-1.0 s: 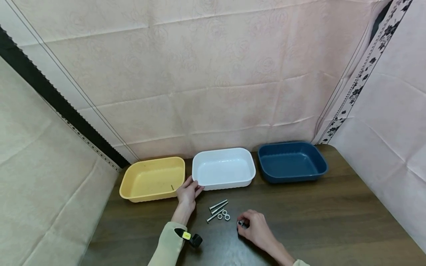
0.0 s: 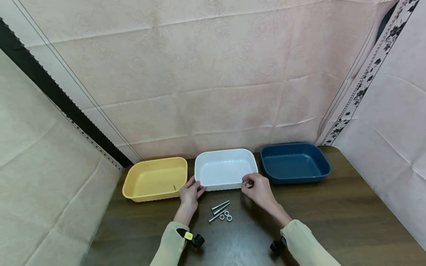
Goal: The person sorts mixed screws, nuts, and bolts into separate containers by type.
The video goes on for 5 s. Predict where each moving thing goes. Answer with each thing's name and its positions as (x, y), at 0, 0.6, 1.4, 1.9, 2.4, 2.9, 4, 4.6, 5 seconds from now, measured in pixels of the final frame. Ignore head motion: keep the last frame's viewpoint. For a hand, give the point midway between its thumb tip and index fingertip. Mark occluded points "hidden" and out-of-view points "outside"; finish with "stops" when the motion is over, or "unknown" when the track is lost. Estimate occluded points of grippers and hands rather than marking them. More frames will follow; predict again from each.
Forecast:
silver hex nut: (244, 183) (237, 172) (235, 170) hidden hidden hidden hidden hidden hidden
right hand: (241, 184) (234, 171) (232, 170) (233, 168) (238, 173) (236, 191) (229, 215) (227, 218) (227, 218)

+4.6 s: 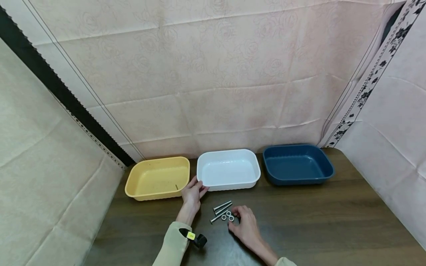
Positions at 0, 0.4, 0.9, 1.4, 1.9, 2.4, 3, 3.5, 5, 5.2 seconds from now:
silver hex nut: (231, 219) (231, 219) (231, 219) (232, 218) (233, 220) (240, 208) (242, 191) (243, 177) hidden hidden
right hand: (229, 218) (229, 218) (228, 219) (229, 219) (231, 220) (238, 208) (240, 191) (240, 177) (239, 172) (240, 171)

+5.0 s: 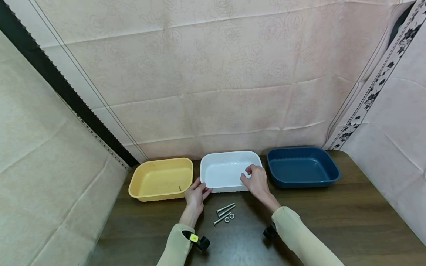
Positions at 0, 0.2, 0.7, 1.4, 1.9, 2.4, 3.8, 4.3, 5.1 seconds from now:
right hand: (242, 174) (244, 172) (246, 175) (243, 188) (239, 197) (236, 203) (230, 217) stops

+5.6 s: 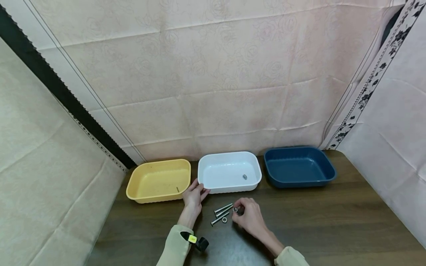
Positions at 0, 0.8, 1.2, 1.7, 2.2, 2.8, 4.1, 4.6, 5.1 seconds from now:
silver hex nut: (236, 210) (242, 190) (243, 184) (244, 178) (244, 178) (234, 185) stops
right hand: (234, 211) (240, 190) (242, 183) (241, 178) (242, 178) (246, 177) (233, 210) (229, 215) (225, 218)

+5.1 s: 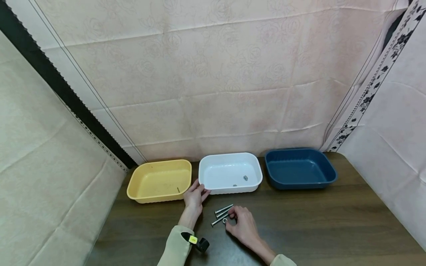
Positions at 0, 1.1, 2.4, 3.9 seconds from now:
silver hex nut: (225, 221) (225, 220) (233, 214) (242, 179)
right hand: (226, 219) (223, 221) (230, 216) (240, 180)

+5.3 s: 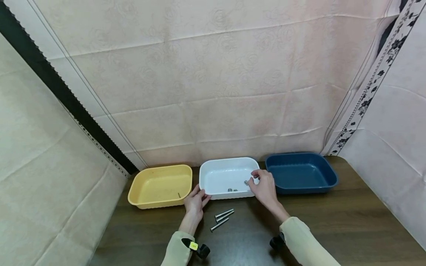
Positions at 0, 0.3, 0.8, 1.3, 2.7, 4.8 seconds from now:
left hand: (201, 187) (201, 187) (200, 188) (198, 196) (198, 215) (213, 225)
right hand: (250, 177) (268, 174) (284, 180) (303, 183) (339, 179) (335, 180)

